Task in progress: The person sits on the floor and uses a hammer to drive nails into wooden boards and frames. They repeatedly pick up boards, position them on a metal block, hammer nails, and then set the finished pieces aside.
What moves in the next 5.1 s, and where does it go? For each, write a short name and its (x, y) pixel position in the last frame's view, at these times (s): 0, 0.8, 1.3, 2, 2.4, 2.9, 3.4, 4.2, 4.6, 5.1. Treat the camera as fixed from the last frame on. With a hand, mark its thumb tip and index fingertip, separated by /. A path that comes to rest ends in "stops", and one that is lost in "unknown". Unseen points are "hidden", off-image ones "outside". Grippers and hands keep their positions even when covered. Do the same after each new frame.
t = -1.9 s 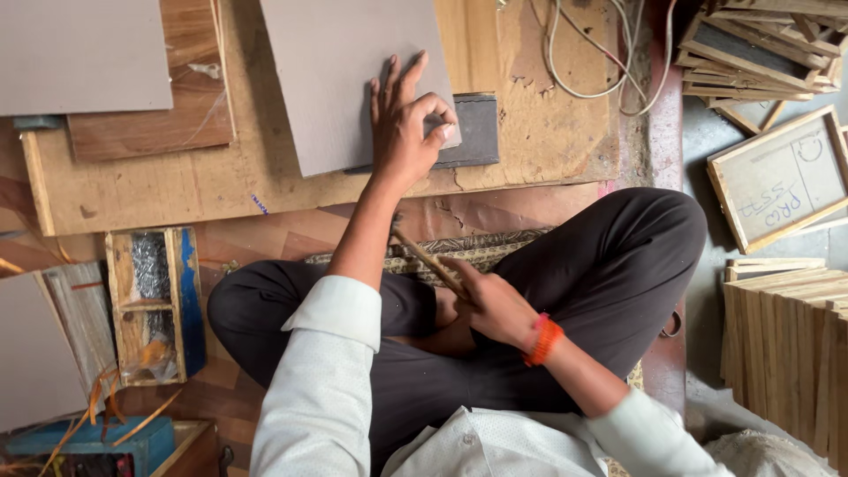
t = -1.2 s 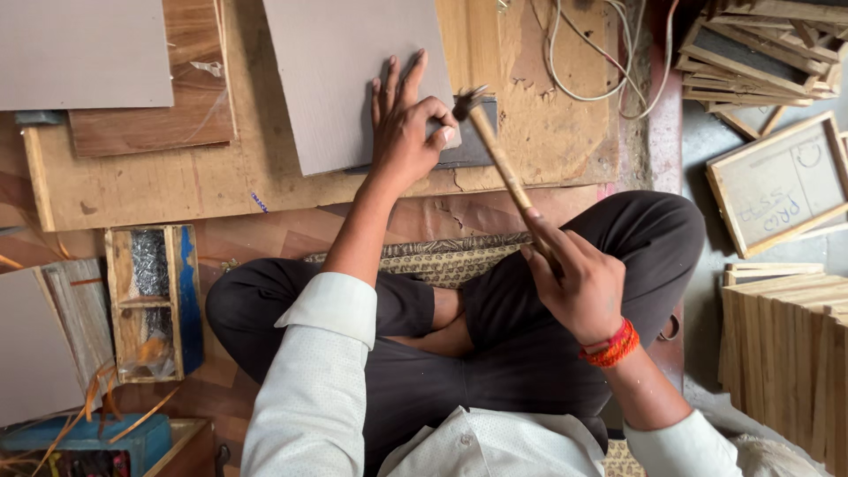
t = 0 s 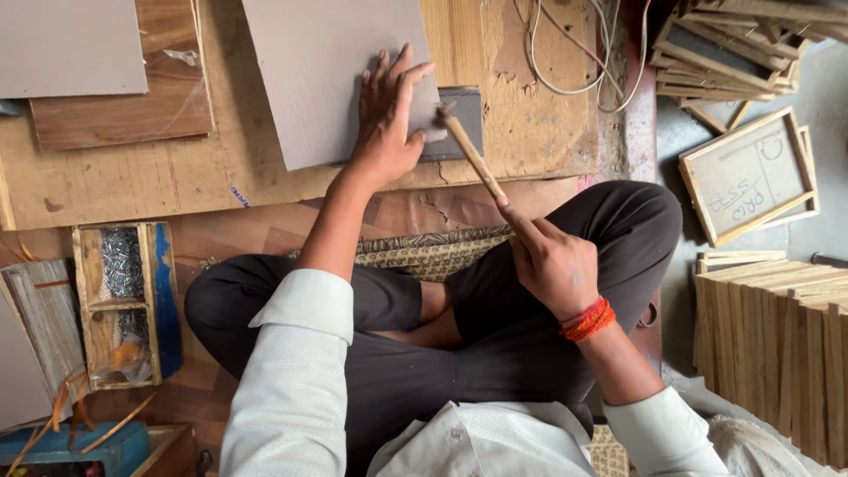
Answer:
wooden-handled hammer: (482, 172) (508, 179) (496, 184) (459, 175) (461, 179) (457, 168) (443, 178) (452, 172) (476, 158) (432, 160)
wooden frame with grey backing board: (344, 64) (340, 37) (356, 63) (356, 63) (356, 63) (364, 67) (359, 71) (353, 68) (351, 67) (326, 41)
left hand: (421, 129)/(427, 62) (434, 142)/(416, 76) (276, 188)/(287, 164) (120, 263)/(119, 262) (271, 158)/(266, 144) (394, 131)/(385, 128) (379, 137)/(378, 87) (379, 134)/(368, 70) (381, 144)/(393, 128) (316, 142)/(325, 138)
right hand: (515, 234)/(512, 204) (510, 260)/(528, 221) (504, 258)/(518, 215) (474, 243)/(480, 203) (479, 255)/(488, 204) (485, 248)/(487, 207) (482, 258)/(476, 217) (478, 254)/(476, 220) (494, 233)/(498, 184) (462, 251)/(465, 207)

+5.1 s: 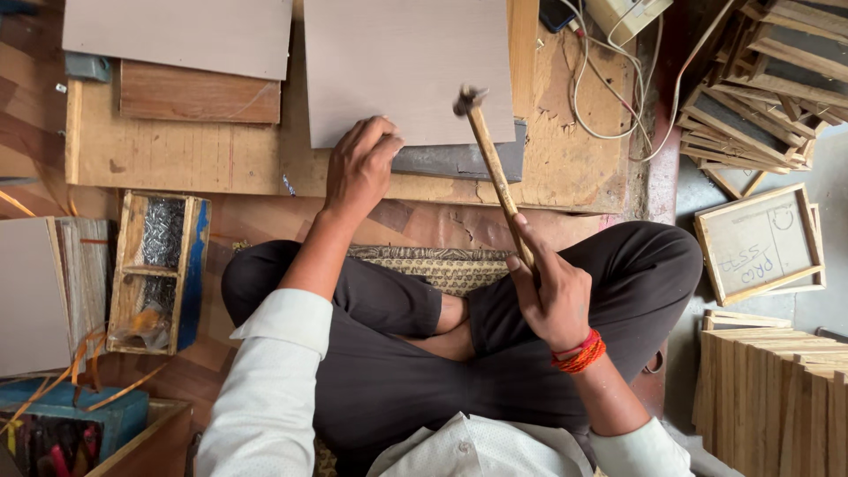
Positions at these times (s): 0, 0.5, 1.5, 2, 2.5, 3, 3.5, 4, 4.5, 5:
wooden-handled hammer: (497, 172) (464, 184) (548, 187) (548, 186) (549, 184) (580, 172) (537, 185) (595, 185) (597, 190) (585, 194)
wooden frame with grey backing board: (408, 60) (405, 64) (412, 72) (412, 72) (406, 74) (410, 77) (410, 70) stops
left hand: (386, 145)/(395, 143) (388, 144)/(396, 145) (173, 233)/(170, 233) (423, 144)/(421, 142) (491, 138)/(485, 134) (490, 138)/(486, 136) (474, 138)/(493, 99) (474, 135)/(496, 79) (491, 130)/(485, 69) (509, 144)/(501, 102)
right hand: (513, 259)/(523, 218) (493, 257)/(491, 214) (555, 258)/(566, 210) (557, 261)/(566, 211) (557, 263)/(566, 213) (569, 255)/(590, 222) (551, 263)/(560, 225) (576, 257)/(592, 226) (584, 275)/(608, 235) (575, 272)/(600, 234)

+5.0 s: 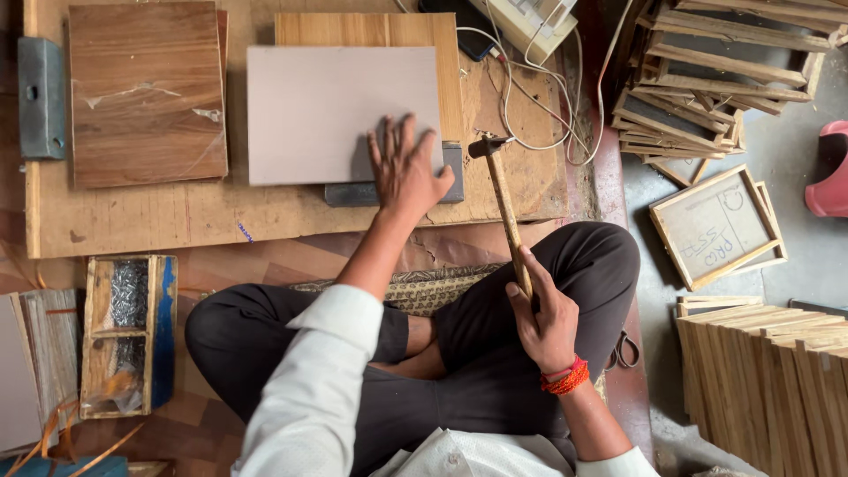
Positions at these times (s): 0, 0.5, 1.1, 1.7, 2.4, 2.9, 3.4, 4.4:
wooden-handled hammer: (506, 212) (482, 221) (469, 217) (470, 216) (447, 203) (456, 203) (445, 210) (429, 306)
wooden frame with grey backing board: (343, 115) (359, 106) (359, 106) (359, 106) (370, 114) (368, 110) (372, 121) (357, 91)
left hand: (441, 172)/(428, 136) (309, 212)/(332, 191) (141, 296)/(140, 285) (182, 219)/(171, 213) (398, 174)/(392, 172) (396, 173)/(391, 169) (385, 179)/(386, 134) (342, 183)/(315, 171)
right hand: (510, 285)/(525, 247) (496, 290)/(501, 252) (477, 288)/(482, 247) (481, 287)/(488, 247) (474, 277)/(473, 238) (475, 277)/(480, 244) (471, 279)/(466, 241) (441, 334)/(430, 291)

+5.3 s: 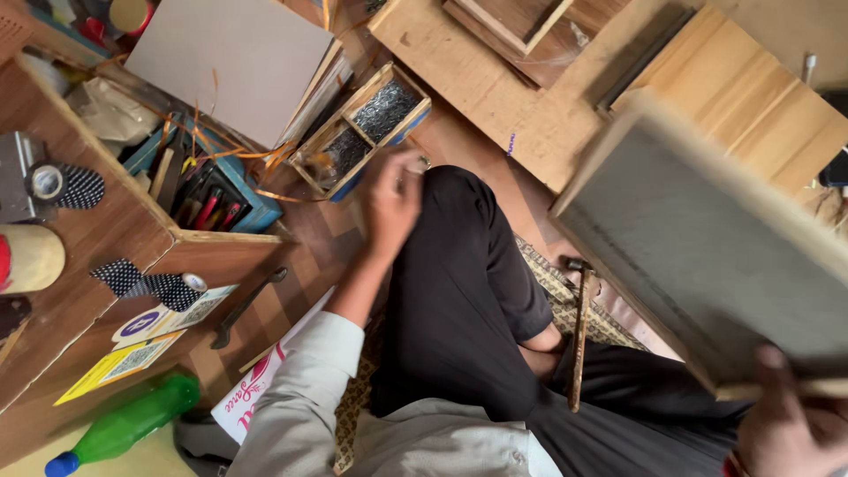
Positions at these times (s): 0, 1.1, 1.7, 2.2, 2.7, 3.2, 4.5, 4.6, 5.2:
wooden frame with grey backing board: (716, 252) (688, 228) (702, 236) (712, 241) (710, 241) (704, 249) (684, 231) (674, 223) (659, 205)
small metal hanger hook: hidden (664, 209) (699, 234) (715, 229) (719, 225) (706, 220) (700, 200) (700, 201) (677, 182)
left hand: (413, 167)/(415, 155) (654, 205)/(653, 197) (692, 228)/(698, 221) (707, 227)/(715, 218) (707, 223)/(713, 214) (699, 220)/(699, 212) (645, 221)/(664, 205) (644, 201)/(661, 191) (642, 183)/(646, 185)
right hand: (775, 353)/(800, 351) (645, 243)/(667, 211) (700, 238)/(693, 234) (708, 234)/(704, 233) (719, 230)/(719, 231) (711, 228)/(701, 230) (723, 197)/(758, 196) (715, 192)/(759, 194) (693, 182)/(718, 169)

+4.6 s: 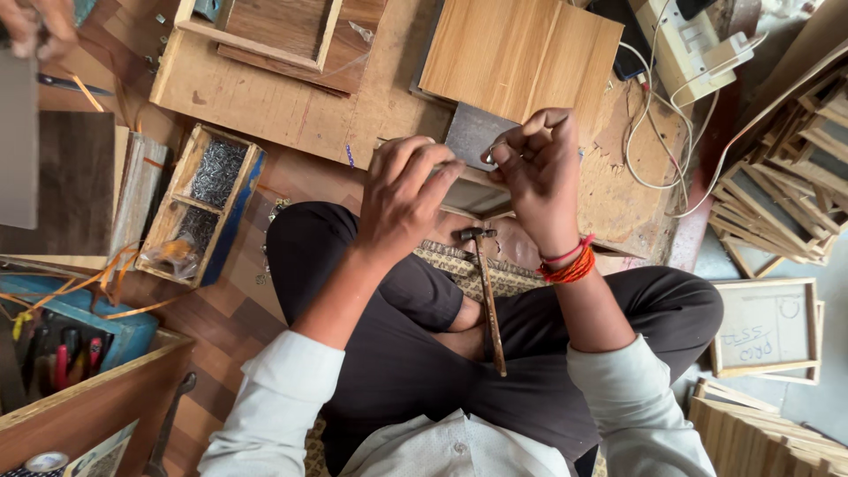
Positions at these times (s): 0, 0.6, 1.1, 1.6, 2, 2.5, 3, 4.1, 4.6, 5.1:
wooden-handled hammer: (488, 295) (488, 295) (488, 295) (488, 295) (488, 295) (488, 295) (488, 295) (488, 295) (488, 295) (507, 292)
wooden frame with grey backing board: (468, 189) (456, 181) (458, 184) (458, 184) (447, 178) (449, 179) (450, 178) (513, 103) (516, 84) (529, 81)
small metal hanger hook: (489, 158) (462, 150) (461, 150) (458, 149) (461, 153) (465, 159) (466, 158) hidden hidden hidden
left hand: (450, 176)/(455, 162) (442, 160)/(444, 161) (440, 159)/(445, 165) (436, 159)/(441, 165) (451, 148)/(443, 148) (290, 158)/(281, 138) (222, 190)/(226, 174) (227, 175)/(221, 174) (267, 126)/(259, 120) (525, 156)/(532, 150)
right hand: (498, 145)/(527, 133) (476, 144)/(485, 127) (478, 141)/(494, 122) (479, 142)/(487, 124) (462, 191)/(436, 144) (487, 179)/(479, 133) (488, 177)/(472, 163) (533, 194)/(527, 167) (553, 174)/(563, 136) (514, 333)/(529, 272)

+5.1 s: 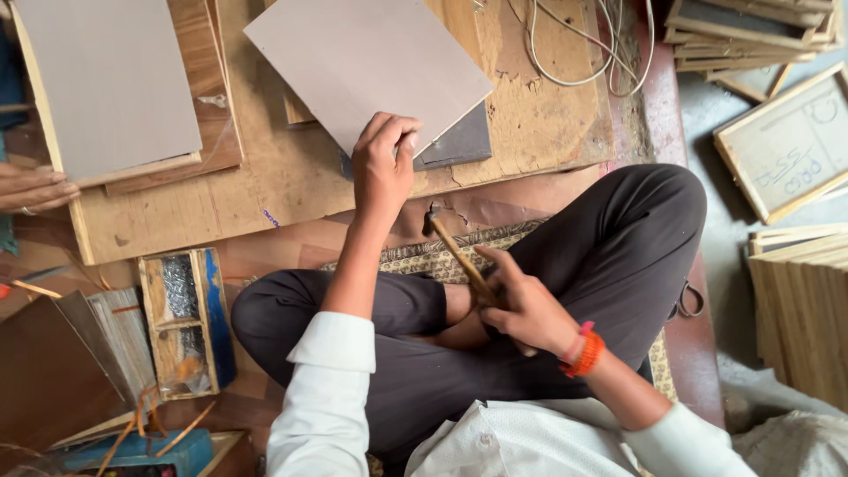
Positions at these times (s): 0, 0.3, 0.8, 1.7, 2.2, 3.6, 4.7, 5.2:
wooden-handled hammer: (470, 272) (514, 202) (491, 174) (483, 173) (500, 183) (494, 218) stops
wooden frame with grey backing board: (368, 64) (370, 69) (374, 81) (371, 80) (377, 87) (483, 34) outside outside
left hand: (411, 137)/(414, 128) (436, 139)/(428, 138) (437, 139)/(425, 140) (419, 143)/(413, 95) (420, 144)/(406, 88) (417, 200)/(414, 166) (348, 222)/(341, 201) unknown
right hand: (488, 313)/(476, 246) (536, 274)/(549, 216) (528, 245)/(522, 212) (519, 253)/(517, 221) (516, 256)/(514, 226) (542, 158)/(541, 142) (806, 193)/outside outside

